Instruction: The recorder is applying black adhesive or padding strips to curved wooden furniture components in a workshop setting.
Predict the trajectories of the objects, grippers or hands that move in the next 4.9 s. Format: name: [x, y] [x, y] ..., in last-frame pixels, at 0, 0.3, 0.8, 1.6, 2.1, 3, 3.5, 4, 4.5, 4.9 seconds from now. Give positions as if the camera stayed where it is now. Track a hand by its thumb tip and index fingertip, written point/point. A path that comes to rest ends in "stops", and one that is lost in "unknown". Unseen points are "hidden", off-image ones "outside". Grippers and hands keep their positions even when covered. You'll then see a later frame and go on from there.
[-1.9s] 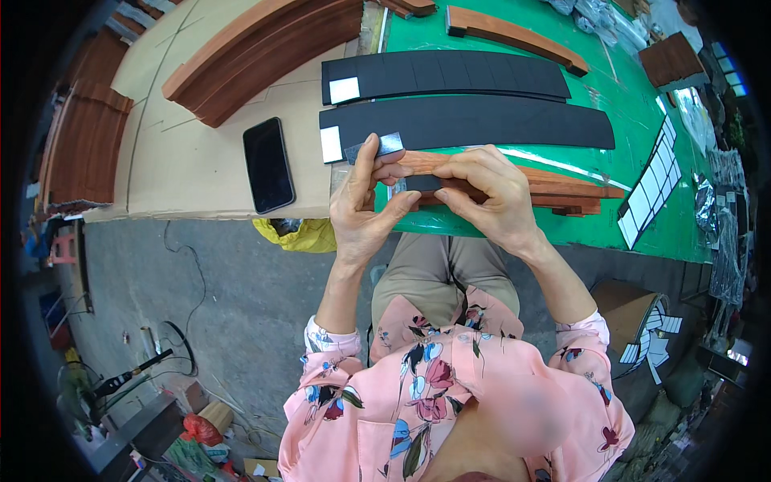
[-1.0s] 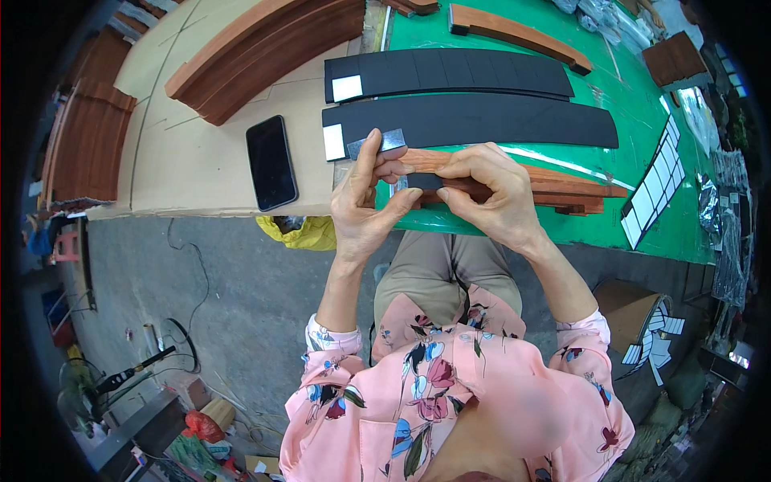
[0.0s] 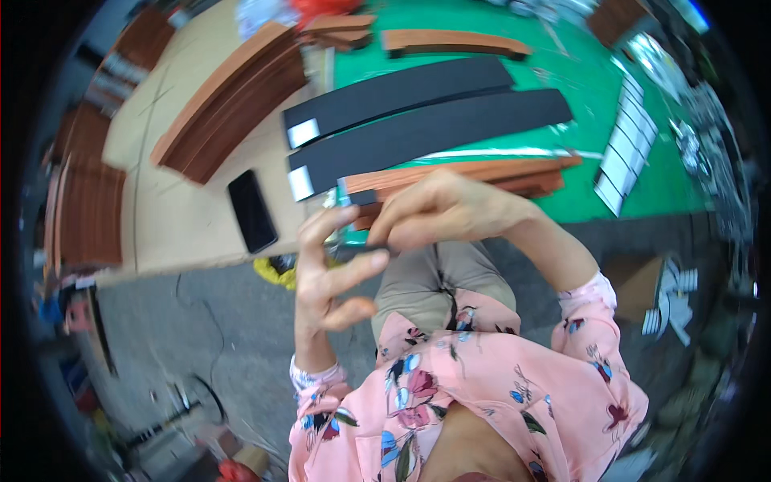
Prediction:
curved wooden piece: [479, 176] [479, 176] [479, 176] [477, 183] [475, 182] [481, 181] [482, 182] [484, 181] [479, 185] [465, 186]
small black adhesive pad: [378, 249] [474, 286] [594, 240] [561, 159] [559, 160] [569, 157] [571, 158] [570, 158] [564, 159] [554, 159]
left hand: [381, 313]/[381, 253] [445, 358]/[469, 304] [537, 238]/[554, 222] [541, 171]/[547, 126] [541, 170]/[546, 126] [548, 170]/[555, 156] [549, 168]/[554, 157] [548, 168]/[556, 156] [542, 173]/[558, 158] [549, 181]/[559, 160]
right hand: [392, 244]/[372, 239] [482, 308]/[448, 293] [583, 254]/[573, 236] [569, 167]/[565, 152] [568, 168]/[563, 153] [570, 166]/[567, 152] [573, 165]/[572, 154] [571, 167]/[569, 154] [567, 178]/[565, 161] [566, 179]/[558, 156]

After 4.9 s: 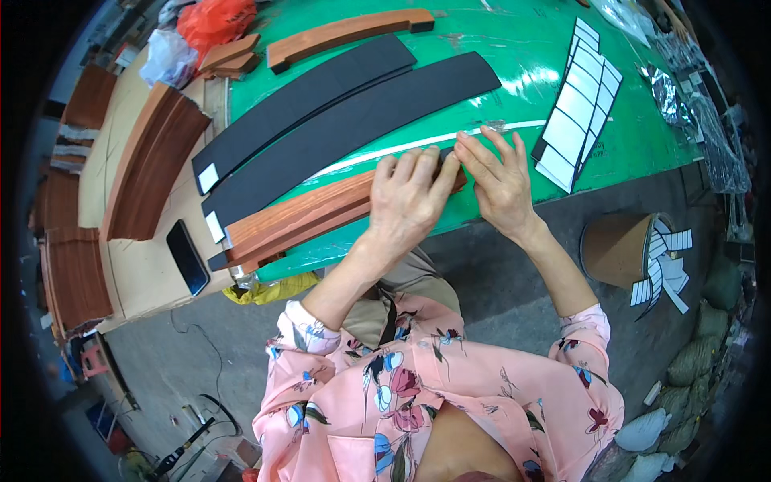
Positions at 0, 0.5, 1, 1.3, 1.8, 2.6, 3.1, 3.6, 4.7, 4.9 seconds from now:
curved wooden piece: [337, 211] [350, 194] [322, 57] [349, 24] stops
small black adhesive pad: [218, 261] [218, 261] [225, 128] [276, 67] [290, 67] [284, 62] stops
small black adhesive pad: [447, 155] [482, 142] [465, 48] [442, 20] [438, 22] [428, 22] stops
small black adhesive pad: hidden hidden hidden hidden hidden hidden hidden [221, 155] [218, 142] [251, 130]
small black adhesive pad: hidden hidden hidden hidden hidden hidden [216, 198] [222, 193] [228, 190] [202, 190]
left hand: [446, 183]/[453, 157] [211, 274]/[213, 255] [217, 114]/[212, 101] [270, 63]/[270, 56] [281, 58]/[278, 52] [162, 206]/[160, 192] [215, 211]/[213, 202] [220, 207]/[218, 201] [221, 197]/[224, 186] [200, 198]/[205, 191]
right hand: [479, 173]/[457, 149] [503, 134]/[484, 137] [489, 38]/[485, 27] [449, 6]/[451, 2] [442, 10]/[445, 5] [383, 2]/outside [229, 200]/[232, 193] [227, 163]/[226, 158] [222, 138]/[227, 138] [244, 122]/[248, 125]

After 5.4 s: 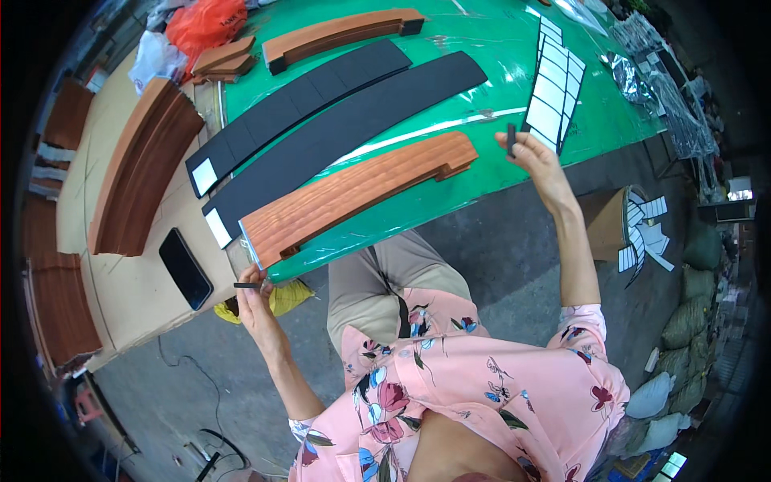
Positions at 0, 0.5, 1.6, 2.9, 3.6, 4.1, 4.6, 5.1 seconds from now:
curved wooden piece: [361, 186] [367, 176] [356, 176] [353, 184] [353, 184] [353, 184] [353, 177] [350, 172]
small black adhesive pad: [511, 140] [498, 145] [489, 124] [458, 131] stops
small black adhesive pad: [247, 284] [247, 273] [227, 264] [456, 171] [455, 171] [455, 172] [455, 170] [451, 166]
left hand: [245, 284]/[253, 266] [244, 280]/[253, 267] [234, 266]/[238, 255] [441, 176]/[441, 176] unknown
right hand: [513, 145]/[500, 136] [501, 154]/[494, 146] [493, 129]/[483, 125] [474, 134]/[467, 119] [473, 133]/[465, 119] [473, 135]/[465, 121] [481, 135]/[473, 113] [478, 138]/[468, 121]

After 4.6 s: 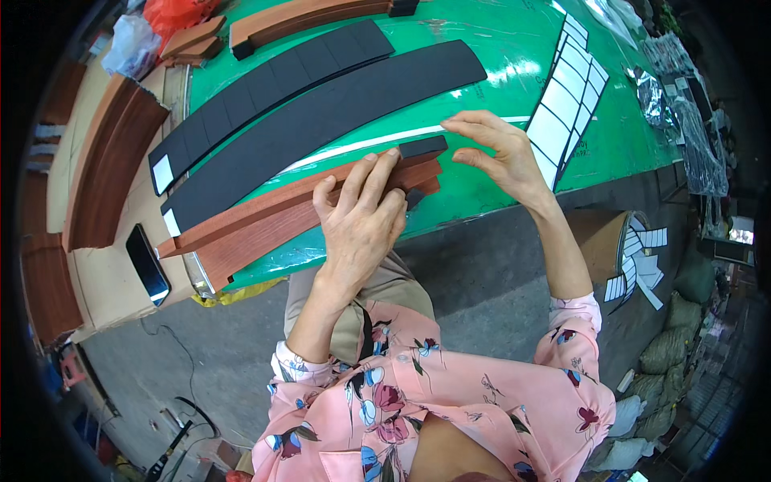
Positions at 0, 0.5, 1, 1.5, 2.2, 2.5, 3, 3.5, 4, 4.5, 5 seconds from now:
curved wooden piece: [296, 194] [293, 189] [276, 230] [268, 237] [306, 217] [289, 238] [260, 239] [220, 256] [194, 266] [188, 270] [191, 272]
small black adhesive pad: [422, 148] [425, 144] [412, 200] [417, 211] [423, 224] [415, 201] [367, 197] [219, 263] [207, 259] [209, 260] [218, 259]
small black adhesive pad: [413, 198] [419, 192] [335, 231] [269, 295] [427, 234] [432, 206] [364, 194] [131, 323] [123, 320] [140, 308] [157, 297]
left hand: [397, 204]/[397, 201] [391, 198]/[390, 196] [346, 213]/[356, 214] [317, 245]/[332, 238] [214, 301]/[207, 285] [205, 295]/[193, 283] [207, 279]/[192, 267] [210, 271]/[197, 254] stops
right hand: [452, 157]/[446, 127] [451, 158]/[437, 138] [432, 184]/[424, 166] [332, 255]/[320, 237] [448, 216]/[451, 196] [474, 178]/[472, 159] [457, 153]/[456, 129] [211, 274]/[197, 260] [212, 271]/[195, 258] unknown

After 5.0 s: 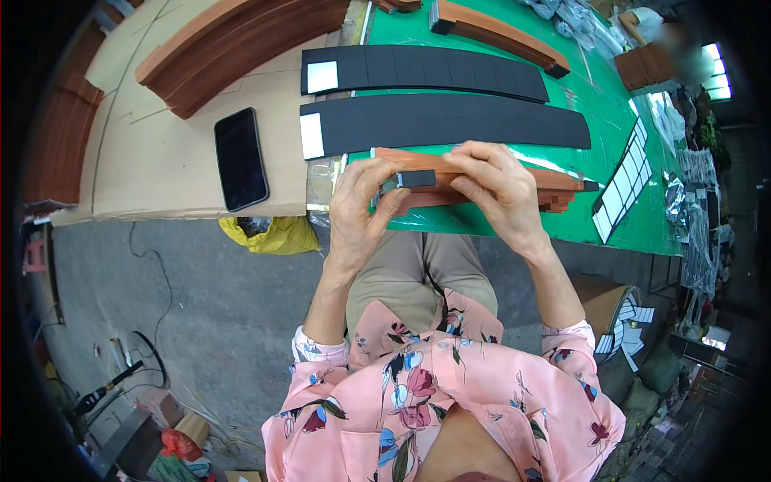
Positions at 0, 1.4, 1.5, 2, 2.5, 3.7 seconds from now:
curved wooden piece: [500, 178] [552, 51] [547, 39] [515, 25] [515, 30] [551, 45]
curved wooden piece: [441, 161] [441, 161] [441, 161] [441, 161] [441, 161] [467, 172]
small black adhesive pad: [590, 186] [619, 105] [610, 90] [570, 62] [569, 66] [581, 76]
small black adhesive pad: [418, 178] [472, 34] [469, 20] [452, 16] [452, 22] [488, 30]
left hand: [404, 191]/[398, 168] [425, 28]/[410, 13] [431, 14]/[421, 4] [429, 15]/[422, 6] [428, 19]/[419, 9] [374, 204]/[368, 177]
right hand: [453, 186]/[446, 163] [611, 111]/[608, 102] [607, 97]/[605, 89] [575, 66]/[572, 64] [572, 70]/[571, 67] [589, 196]/[583, 183]

